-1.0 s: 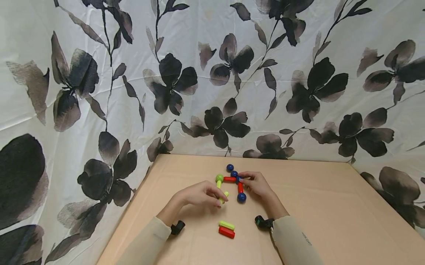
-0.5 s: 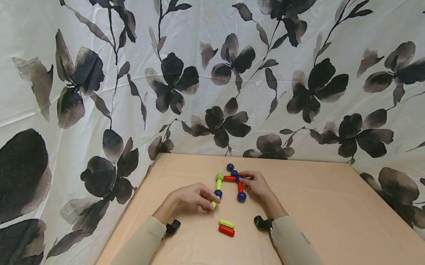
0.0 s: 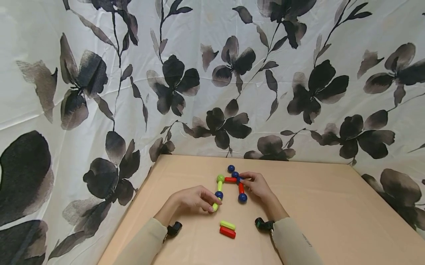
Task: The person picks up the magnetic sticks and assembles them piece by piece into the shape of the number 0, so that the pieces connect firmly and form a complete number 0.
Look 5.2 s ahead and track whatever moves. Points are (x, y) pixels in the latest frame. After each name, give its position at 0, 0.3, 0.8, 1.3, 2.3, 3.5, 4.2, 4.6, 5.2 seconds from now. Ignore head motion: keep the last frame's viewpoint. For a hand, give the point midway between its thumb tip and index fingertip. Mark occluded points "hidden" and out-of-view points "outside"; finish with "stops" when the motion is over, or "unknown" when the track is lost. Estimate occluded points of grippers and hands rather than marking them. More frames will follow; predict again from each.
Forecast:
lime green magnetic stick: (228, 225) (228, 225) (228, 225) (228, 225) (228, 225) (228, 225) (230, 222) (232, 213) (234, 212)
left hand: (216, 209) (217, 209) (219, 210) (220, 210) (222, 187) stops
right hand: (239, 179) (239, 179) (239, 179) (239, 179) (239, 178) (222, 223) (224, 221) (227, 215) (228, 216)

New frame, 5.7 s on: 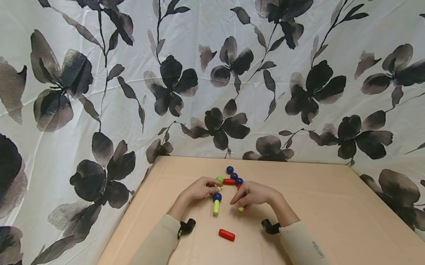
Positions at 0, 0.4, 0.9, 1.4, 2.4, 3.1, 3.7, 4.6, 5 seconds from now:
blue magnetic ball: (234, 176) (234, 176) (234, 176) (234, 176) (234, 176) (234, 176) (238, 172) (240, 186) (240, 191)
right hand: (233, 208) (239, 209) (239, 213) (239, 214) (236, 173) (229, 175) (234, 171) (236, 187) (237, 193)

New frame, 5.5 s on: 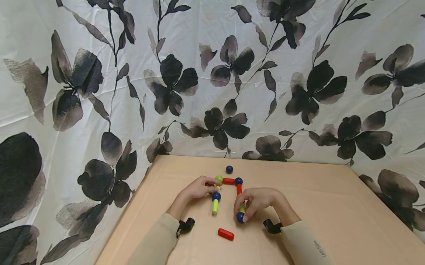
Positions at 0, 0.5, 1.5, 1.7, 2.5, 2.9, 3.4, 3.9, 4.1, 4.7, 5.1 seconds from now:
blue magnetic ball: (229, 169) (229, 169) (229, 169) (229, 169) (229, 169) (229, 169) (230, 170) (224, 170) (221, 166) (216, 171) (219, 177)
left hand: (219, 188) (219, 189) (218, 189) (218, 188) (219, 177) (228, 166) (232, 171) (227, 171) (226, 165) (218, 171) (221, 177)
right hand: (238, 219) (240, 222) (236, 211) (236, 195) stops

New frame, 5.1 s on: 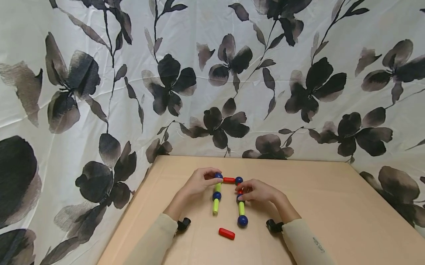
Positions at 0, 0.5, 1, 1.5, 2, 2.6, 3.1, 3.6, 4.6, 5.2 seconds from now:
blue magnetic ball: (218, 177) (218, 205) (217, 215) (215, 217) stops
red magnetic stick: (226, 233) (226, 233) (226, 233) (226, 233) (226, 233) (226, 233) (227, 233) (227, 223) (230, 220) (230, 219)
left hand: (221, 177) (219, 208) (219, 220) (223, 205) (219, 196) (217, 194) (216, 193) (216, 194) (218, 195) (220, 193)
right hand: (236, 197) (236, 196) (236, 196) (236, 196) (236, 197) (228, 214) (224, 233) (223, 226) (227, 222) (236, 195)

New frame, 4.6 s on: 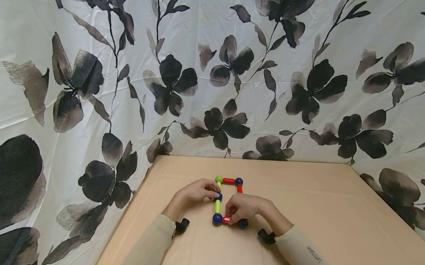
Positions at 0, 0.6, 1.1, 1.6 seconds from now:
right hand: (227, 223) (237, 195) stops

